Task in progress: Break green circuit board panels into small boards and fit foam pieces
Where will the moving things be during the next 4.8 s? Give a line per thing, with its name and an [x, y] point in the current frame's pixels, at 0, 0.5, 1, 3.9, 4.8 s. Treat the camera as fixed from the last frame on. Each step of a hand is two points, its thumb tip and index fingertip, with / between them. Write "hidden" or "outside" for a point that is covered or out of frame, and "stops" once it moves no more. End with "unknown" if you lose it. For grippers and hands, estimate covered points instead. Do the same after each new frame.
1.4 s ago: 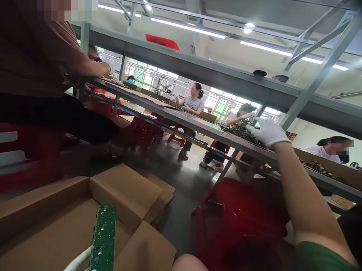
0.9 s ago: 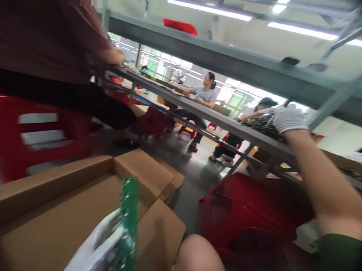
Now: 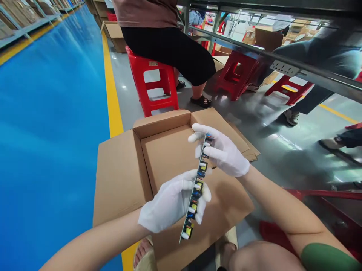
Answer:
green circuit board strip: [196, 188] [199, 176] [192, 179] hidden hidden
left hand: [196, 181]/[210, 173] [202, 173]/[207, 167] [202, 168]/[197, 172] unknown
right hand: [202, 148]/[193, 126] [217, 141]/[204, 129] [199, 155]/[192, 143] unknown

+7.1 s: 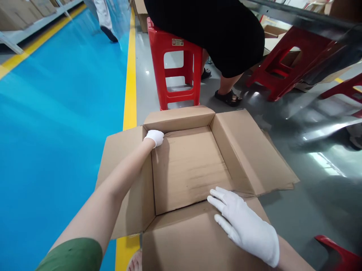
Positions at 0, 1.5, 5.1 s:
cardboard divider sheet: [189, 167] [202, 212] [272, 199]
left hand: [163, 139]/[161, 140] [158, 188]/[159, 190] [182, 176]/[178, 168]
right hand: [221, 214]/[208, 200] [238, 224]/[222, 205] [254, 181]/[243, 166]

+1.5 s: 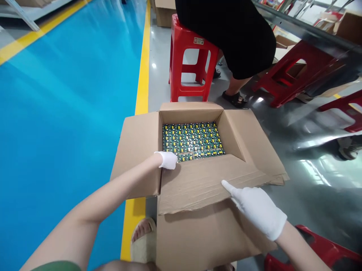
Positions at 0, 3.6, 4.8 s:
cardboard divider sheet: [209, 183] [270, 178] [270, 178]
left hand: [170, 165]/[170, 167] [189, 160]/[185, 154] [200, 156]/[196, 153]
right hand: [237, 195]/[225, 182] [253, 165]/[245, 154] [217, 155]/[217, 147]

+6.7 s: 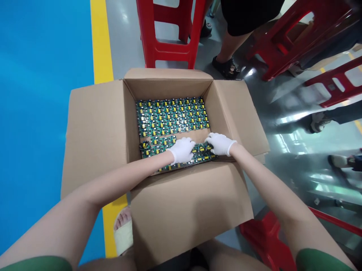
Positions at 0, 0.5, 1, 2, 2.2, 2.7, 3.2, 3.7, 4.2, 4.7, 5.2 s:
bunch of circuit board strips: [200, 152] [201, 153] [201, 155] [175, 152] [173, 166] [178, 175] [173, 187] [174, 192] [174, 195] [176, 193] [176, 188]
left hand: [193, 154]/[194, 144] [191, 160]/[193, 149] [193, 163]/[197, 150] [181, 164]/[182, 131] [179, 169]/[181, 139] [194, 179]/[200, 156] [179, 214]/[195, 162] [174, 213]/[195, 165] [174, 199]/[197, 167] [177, 183]/[197, 166] [177, 174]/[195, 166]
right hand: [212, 150]/[205, 141] [211, 156]/[205, 145] [211, 157]/[209, 148] [188, 175]/[193, 146] [185, 215]/[185, 158] [201, 190]/[194, 158] [198, 216]/[191, 174] [190, 228]/[184, 176] [194, 230]/[189, 176] [193, 222]/[184, 170] [188, 216]/[179, 168]

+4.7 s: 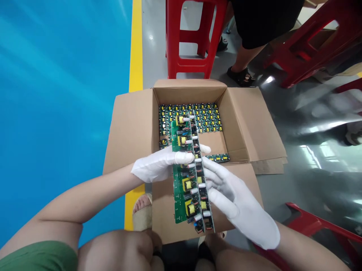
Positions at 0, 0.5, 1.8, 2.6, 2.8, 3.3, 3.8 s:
bunch of circuit board strips: [191, 173] [191, 170] [200, 166] stops
left hand: [195, 156]/[209, 151] [195, 153]/[208, 152] [196, 168]/[211, 160] [198, 168]/[213, 153] [199, 165]/[212, 151] [198, 165]/[205, 157] [199, 163]/[203, 160]
right hand: [205, 188]/[199, 154] [202, 180]/[195, 152] [199, 182]/[198, 162] [199, 185]/[198, 163] [200, 183]/[198, 162] [200, 182]/[198, 162] [200, 179]/[198, 162]

